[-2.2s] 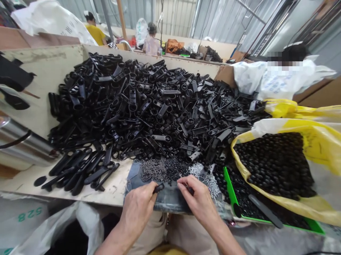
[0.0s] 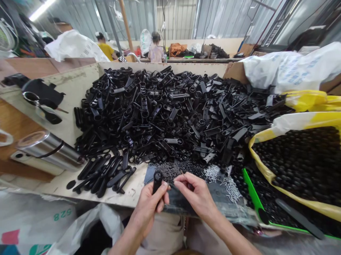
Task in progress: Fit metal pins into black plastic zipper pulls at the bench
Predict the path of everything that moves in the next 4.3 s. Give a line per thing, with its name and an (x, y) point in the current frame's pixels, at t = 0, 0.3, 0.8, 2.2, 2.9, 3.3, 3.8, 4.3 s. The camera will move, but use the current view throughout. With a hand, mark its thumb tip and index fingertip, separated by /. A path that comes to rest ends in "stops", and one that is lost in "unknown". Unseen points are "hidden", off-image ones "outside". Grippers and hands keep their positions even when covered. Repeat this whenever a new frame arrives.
black plastic zipper pull: (157, 183) (158, 185) (165, 208) (167, 195) (168, 197) (174, 196) (178, 202) (179, 197)
thin awl with dark handle: (190, 186) (190, 189) (191, 204) (196, 186) (197, 192) (204, 202) (198, 203) (198, 202)
small metal pin: (172, 183) (173, 186) (176, 207) (181, 194) (181, 197) (186, 200) (181, 198) hidden
left hand: (169, 181)/(169, 189) (171, 184)/(169, 190) (175, 207)/(173, 221) (181, 192)/(179, 203) (184, 194)/(181, 203) (189, 194)/(187, 206) (186, 211)/(182, 194) (184, 206)/(180, 190)
right hand: (175, 182)/(174, 187) (176, 184)/(172, 185) (176, 206)/(181, 214) (183, 189)/(180, 194) (183, 194)/(182, 199) (190, 200)/(186, 198) (186, 199)/(182, 196) (184, 197)/(184, 203)

